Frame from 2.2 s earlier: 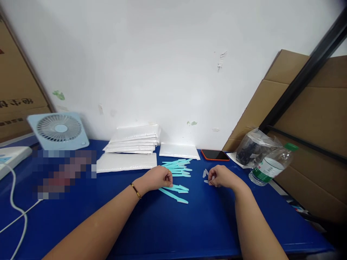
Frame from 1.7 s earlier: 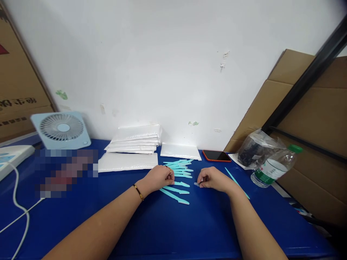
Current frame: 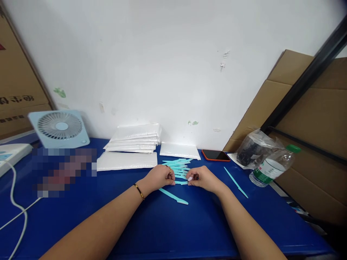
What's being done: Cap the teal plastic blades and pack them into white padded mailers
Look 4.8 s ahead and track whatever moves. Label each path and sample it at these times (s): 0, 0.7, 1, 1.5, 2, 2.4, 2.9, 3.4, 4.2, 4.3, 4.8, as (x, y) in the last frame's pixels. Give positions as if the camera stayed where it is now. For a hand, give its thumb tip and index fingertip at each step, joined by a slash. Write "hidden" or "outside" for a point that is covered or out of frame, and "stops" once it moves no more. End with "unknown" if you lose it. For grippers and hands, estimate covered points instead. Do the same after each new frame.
bunch of teal plastic blades: (177, 167) (177, 167) (177, 167) (177, 167) (180, 170) (181, 174) (184, 176) (182, 181) (191, 200) (194, 204) (195, 217)
teal plastic blade: (174, 196) (177, 191) (178, 188) (179, 186) hidden hidden hidden hidden hidden hidden hidden
small clear blade cap: hidden (201, 181) (193, 191) (187, 186) hidden hidden hidden hidden hidden hidden hidden
left hand: (175, 184)/(173, 182) (175, 195)/(173, 191) (176, 192)/(173, 188) (177, 189)/(175, 186) (185, 184)/(178, 161) (183, 182)/(178, 163) (182, 182)/(181, 168) (181, 182)/(180, 177) (193, 185)/(194, 181) (196, 193)/(196, 191) (187, 190)/(187, 188)
right hand: (188, 184)/(187, 180) (205, 182)/(203, 181) (197, 191)/(196, 190) (192, 187)/(191, 188) (200, 166)/(191, 159) (198, 173)/(186, 164) (199, 168)/(191, 160) (185, 167)/(186, 175) (186, 176)/(181, 174) (188, 175)/(186, 175) (203, 229)/(195, 204)

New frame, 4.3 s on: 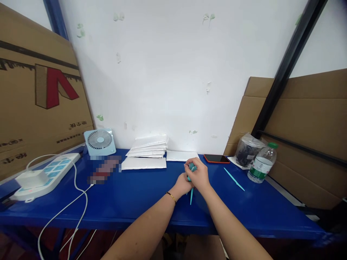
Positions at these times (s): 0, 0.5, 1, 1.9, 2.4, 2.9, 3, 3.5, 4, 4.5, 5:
white padded mailer: (144, 163) (144, 163) (144, 163) (162, 148) (171, 183) (169, 178) (169, 178) (173, 179) (170, 183) (163, 184) (166, 184)
bunch of teal plastic blades: (191, 177) (191, 182) (188, 182) (206, 177) (214, 175) (204, 181) (203, 181) (196, 180) (196, 183) (191, 181) (190, 182)
left hand: (197, 182)/(198, 181) (190, 178)/(190, 177) (186, 181)/(184, 179) (158, 148)/(159, 150) (160, 195)/(156, 167) (172, 186)/(177, 171) (172, 186)/(177, 172) (178, 186)/(182, 174) (182, 196)/(181, 172) (182, 196)/(182, 172) (151, 197)/(150, 174)
right hand: (189, 165)/(187, 165) (200, 197)/(195, 186) (192, 194)/(192, 186) (203, 187)/(209, 188) (212, 188)/(217, 188) (212, 188)/(212, 186) (213, 187)/(212, 185) (202, 181)/(196, 176) (209, 166)/(200, 165) (205, 167)/(195, 166) (197, 186)/(195, 182)

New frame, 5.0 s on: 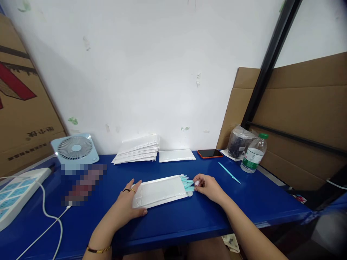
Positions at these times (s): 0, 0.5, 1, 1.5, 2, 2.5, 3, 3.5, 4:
white padded mailer: (162, 191) (164, 190) (165, 191) (165, 192) (161, 194) (161, 194) (168, 191) (169, 190) (174, 189)
bunch of teal plastic blades: (187, 184) (188, 180) (187, 179) (188, 182) (189, 186) (189, 186) (192, 187) (193, 190) hidden
left hand: (145, 209)/(142, 182) (148, 204)/(143, 182) (149, 205)/(144, 182) (150, 205)/(144, 182) (93, 173)/(99, 161) (103, 168)/(101, 158) (156, 206)/(156, 178) (156, 205)/(156, 179) (157, 195)/(160, 171)
right hand: (195, 189)/(193, 183) (197, 183)/(195, 171) (191, 179)/(189, 173) (188, 183)/(184, 177) (192, 177)/(188, 177) (193, 176)/(190, 176) (190, 178)/(186, 178) (191, 184)/(187, 178) (199, 187)/(191, 180)

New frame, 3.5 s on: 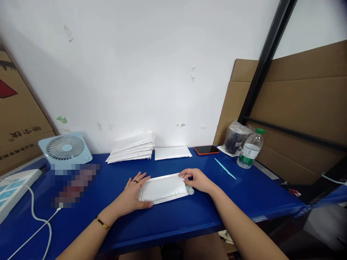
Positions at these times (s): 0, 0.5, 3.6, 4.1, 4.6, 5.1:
white padded mailer: (173, 152) (173, 152) (178, 153) (187, 174) (166, 161) (165, 153)
left hand: (150, 204)/(151, 178) (152, 195)/(155, 170) unknown
right hand: (187, 182)/(183, 177) (195, 185)/(186, 178) (196, 156)/(192, 154) (211, 159)/(209, 152) (194, 168)/(186, 168) (185, 163)/(184, 170)

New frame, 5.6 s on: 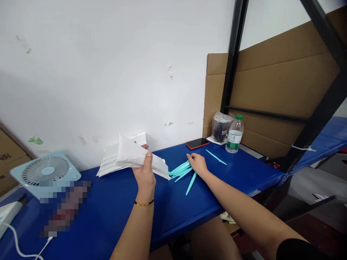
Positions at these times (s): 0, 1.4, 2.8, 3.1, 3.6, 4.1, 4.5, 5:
white padded mailer: (142, 157) (121, 162) (112, 184) stops
bunch of teal plastic blades: (182, 172) (176, 175) (180, 172) (182, 175) (179, 187) stops
teal plastic blade: hidden hidden hidden (170, 168) (165, 165) (163, 164) (158, 162) (158, 162)
teal plastic blade: hidden hidden hidden hidden hidden (177, 179) (176, 177) (170, 170)
left hand: (149, 153)/(137, 144) (96, 159)/(107, 149) (177, 183)/(168, 163) (173, 182)/(175, 176) (168, 171)/(169, 170) (165, 169)/(167, 165) (172, 176)/(171, 176) (167, 171)/(166, 168)
right hand: (188, 154)/(191, 162) (182, 157)/(184, 161) (182, 154)/(178, 153) (183, 170)/(182, 169) (180, 166)/(179, 167) (183, 164)/(183, 163) (186, 175)/(185, 175) (183, 167)/(181, 162)

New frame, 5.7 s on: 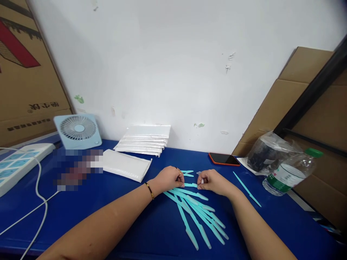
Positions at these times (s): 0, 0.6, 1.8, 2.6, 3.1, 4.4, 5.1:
teal plastic blade: (188, 185) (188, 176) hidden hidden hidden hidden hidden
teal plastic blade: hidden hidden hidden (203, 209) (202, 196) hidden hidden
left hand: (184, 187)/(183, 185) (185, 192)/(185, 189) (179, 178)/(178, 178) (186, 178)/(184, 175) (190, 191)/(187, 191) (172, 174)/(170, 174) (169, 202)/(168, 196)
right hand: (199, 188)/(200, 188) (199, 193)/(200, 191) (206, 179)/(206, 179) (203, 180)/(204, 179) (204, 183)/(206, 185) (201, 180)/(203, 183) (202, 177)/(201, 177)

